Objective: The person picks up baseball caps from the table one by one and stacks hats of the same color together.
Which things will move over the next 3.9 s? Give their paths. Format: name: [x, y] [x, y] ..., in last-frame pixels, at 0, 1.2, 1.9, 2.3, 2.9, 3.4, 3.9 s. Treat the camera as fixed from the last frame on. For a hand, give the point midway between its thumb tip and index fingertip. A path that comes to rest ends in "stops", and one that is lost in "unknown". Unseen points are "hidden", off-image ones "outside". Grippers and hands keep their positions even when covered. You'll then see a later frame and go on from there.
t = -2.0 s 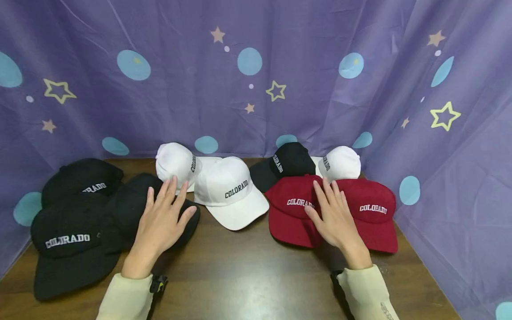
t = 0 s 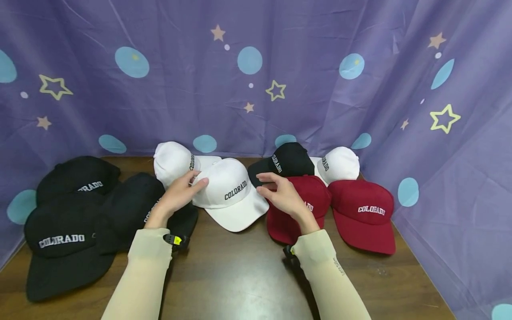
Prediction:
white Colorado baseball cap: [230, 192] [236, 213] [242, 222] [241, 219] [240, 214] stops
left hand: [198, 177] [210, 188] [219, 190] [220, 190] [219, 182] stops

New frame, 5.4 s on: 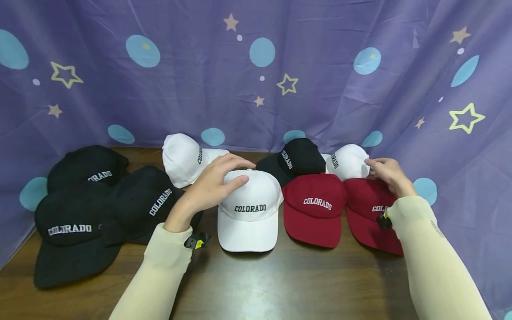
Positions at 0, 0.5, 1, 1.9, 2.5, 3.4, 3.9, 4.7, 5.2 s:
white Colorado baseball cap: [346, 163] [347, 162] [351, 153] [320, 146] [286, 178] [261, 212] [258, 215] [252, 209] [248, 208]
left hand: [245, 173] [247, 177] [245, 175] [230, 163] [228, 160] [239, 171] [235, 183] [229, 174] [228, 176]
right hand: [362, 161] [355, 165] [356, 138] [341, 128] [307, 160] [279, 185] [275, 186] [271, 182] [265, 183]

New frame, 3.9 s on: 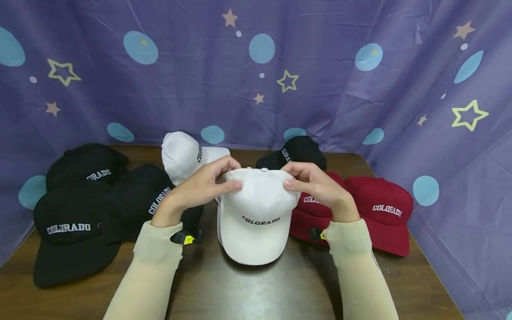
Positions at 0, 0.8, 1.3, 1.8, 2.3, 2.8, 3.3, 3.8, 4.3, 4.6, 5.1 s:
white Colorado baseball cap: [258, 213] [252, 208] stops
left hand: [235, 182] [229, 172] [228, 174] [227, 173] [227, 174] [228, 178] [229, 178] [230, 177] [206, 158] [184, 153] [169, 153]
right hand: [275, 184] [271, 180] [266, 182] [264, 181] [264, 182] [264, 182] [264, 181] [266, 181] [270, 174] [269, 170] [257, 174]

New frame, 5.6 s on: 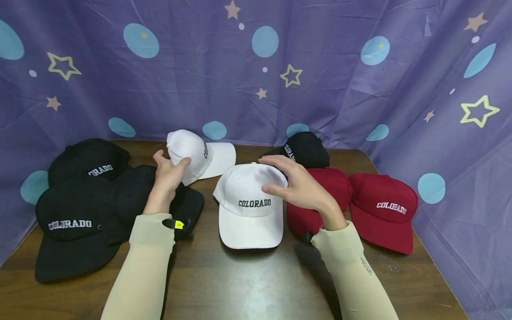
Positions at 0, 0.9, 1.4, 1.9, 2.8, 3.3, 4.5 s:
white Colorado baseball cap: [196, 156] [202, 154] [200, 131] [205, 136] [250, 192] [250, 205] [252, 201]
left hand: [169, 153] [191, 147] [179, 130] [174, 124] [221, 167] [226, 174] [228, 168]
right hand: [256, 176] [256, 177] [261, 173] [267, 167] [278, 151] [276, 169] [273, 168]

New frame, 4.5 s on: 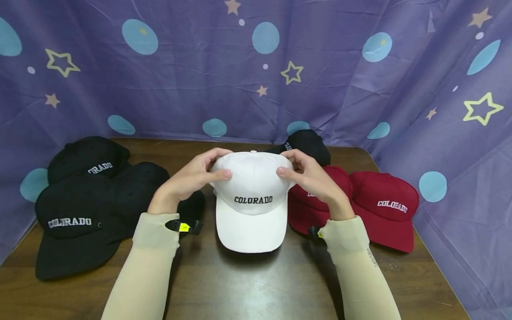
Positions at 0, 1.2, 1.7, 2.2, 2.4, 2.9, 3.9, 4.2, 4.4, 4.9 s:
right hand: [273, 166] [270, 170] [267, 169] [267, 173] [266, 174] [265, 168] [266, 169] [278, 162] [291, 156] [329, 155]

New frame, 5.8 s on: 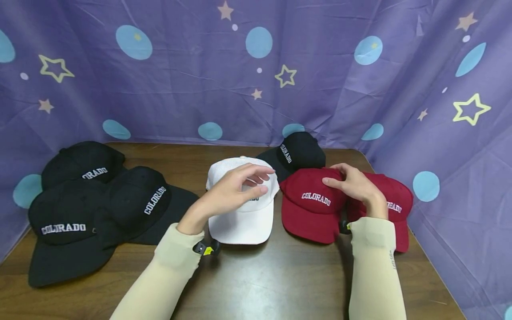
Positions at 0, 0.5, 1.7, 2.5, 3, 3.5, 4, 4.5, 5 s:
dark red Colorado baseball cap: [312, 204] [313, 205] [320, 208] [321, 208] [319, 206] [319, 207] stops
left hand: [265, 183] [296, 177] [305, 178] [306, 177] [304, 176] [307, 176] [315, 193] [318, 202] [316, 205]
right hand: [321, 175] [322, 176] [325, 176] [326, 176] [325, 175] [340, 167] [384, 168] [386, 175] [392, 179]

